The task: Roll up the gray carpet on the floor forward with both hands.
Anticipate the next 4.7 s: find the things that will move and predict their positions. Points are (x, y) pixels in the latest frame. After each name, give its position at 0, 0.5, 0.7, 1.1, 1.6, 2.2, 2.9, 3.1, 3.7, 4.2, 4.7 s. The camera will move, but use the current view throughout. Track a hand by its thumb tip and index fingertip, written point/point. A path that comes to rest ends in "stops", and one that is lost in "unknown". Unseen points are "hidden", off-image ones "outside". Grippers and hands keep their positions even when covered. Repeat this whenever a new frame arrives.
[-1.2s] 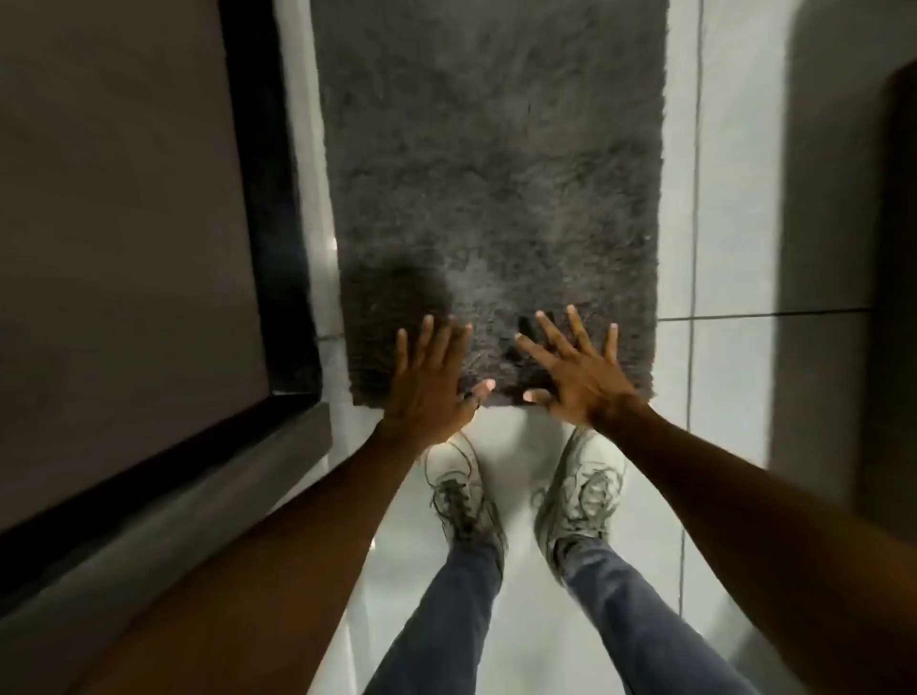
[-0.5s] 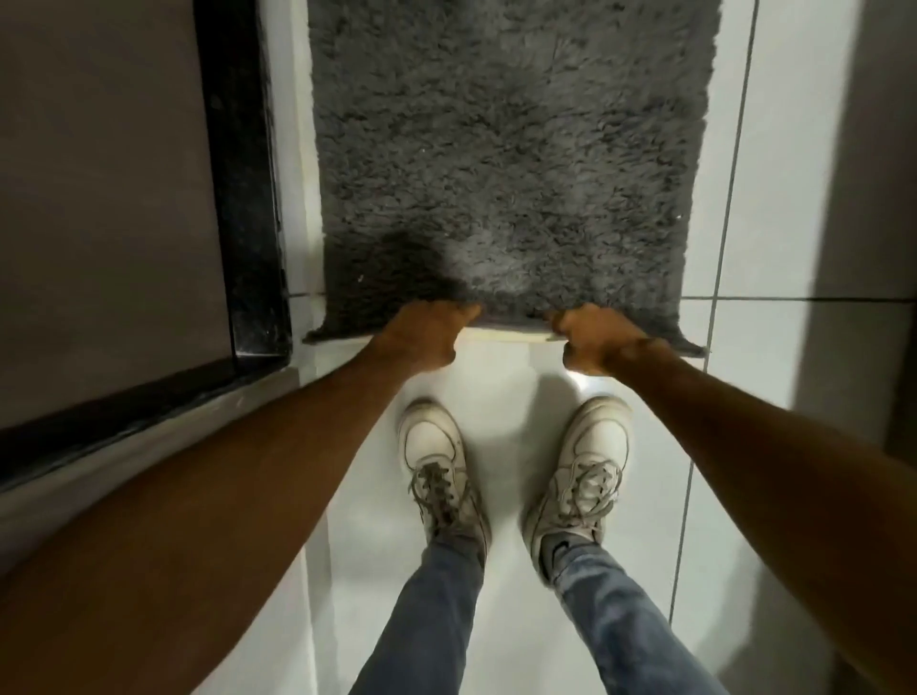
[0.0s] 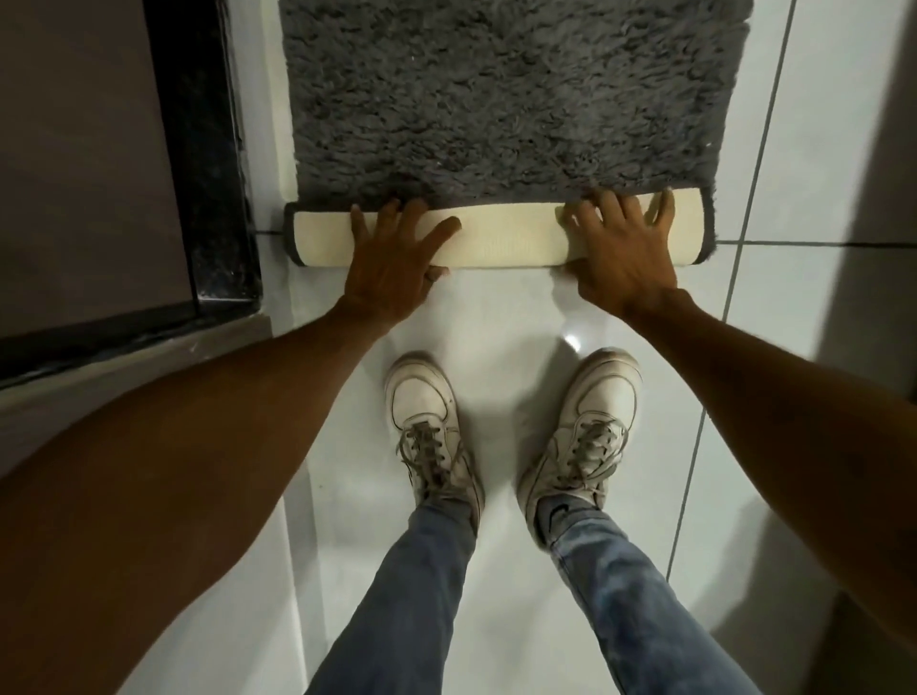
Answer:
gray shaggy carpet with cream backing: (507, 150) (511, 148) (511, 160) (511, 141) (511, 142) (519, 111) (518, 120) (525, 136) (536, 130) (529, 126) (547, 211)
left hand: (437, 274)/(443, 223) (453, 283)/(457, 242) (460, 259)/(453, 223) (440, 239)/(470, 217) (464, 247)/(466, 187) (494, 221)/(483, 196) (480, 228)/(477, 173) (497, 279)/(486, 219) (517, 269)/(508, 190) (494, 198)/(506, 150) (517, 284)/(530, 226)
right hand: (575, 280)/(576, 216) (573, 296)/(588, 261) (576, 278)/(590, 251) (598, 247)/(584, 224) (555, 239)/(566, 190) (592, 210)/(590, 185) (584, 221)/(571, 165) (577, 276)/(570, 221) (567, 226)/(586, 173) (571, 221)/(583, 144) (604, 267)/(607, 214)

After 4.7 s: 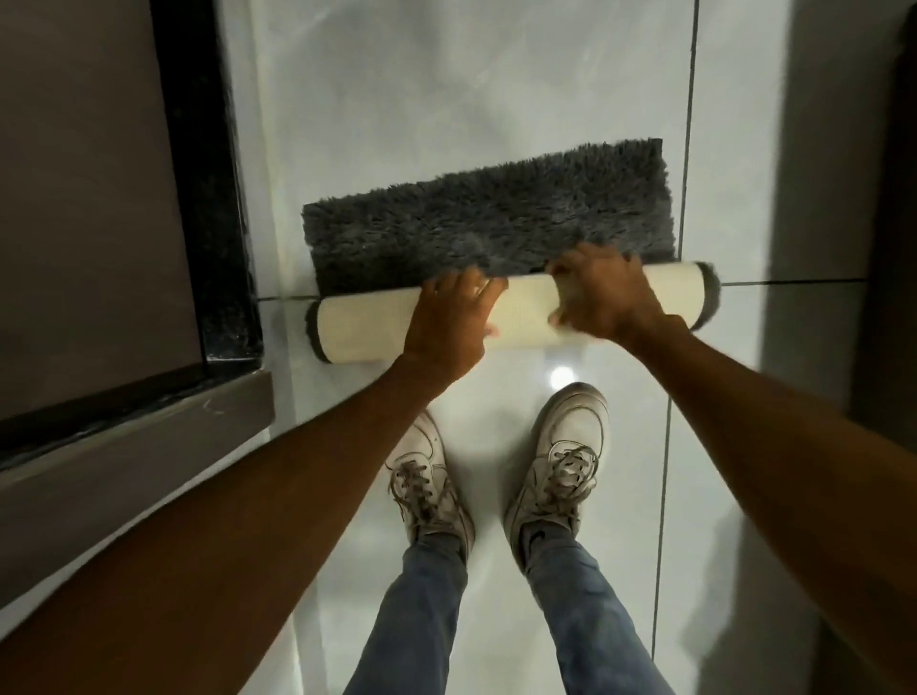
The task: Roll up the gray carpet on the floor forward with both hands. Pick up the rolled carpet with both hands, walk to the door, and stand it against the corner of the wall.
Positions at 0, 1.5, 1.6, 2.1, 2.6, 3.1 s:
gray shaggy carpet with cream backing: (504, 272) (544, 265) (542, 263) outside hidden hidden
left hand: (483, 334)/(490, 286) (492, 284)/(481, 258) (485, 294)/(481, 257) outside unknown
right hand: (555, 317)/(554, 272) (548, 245)/(538, 269) (542, 246)/(546, 263) outside unknown

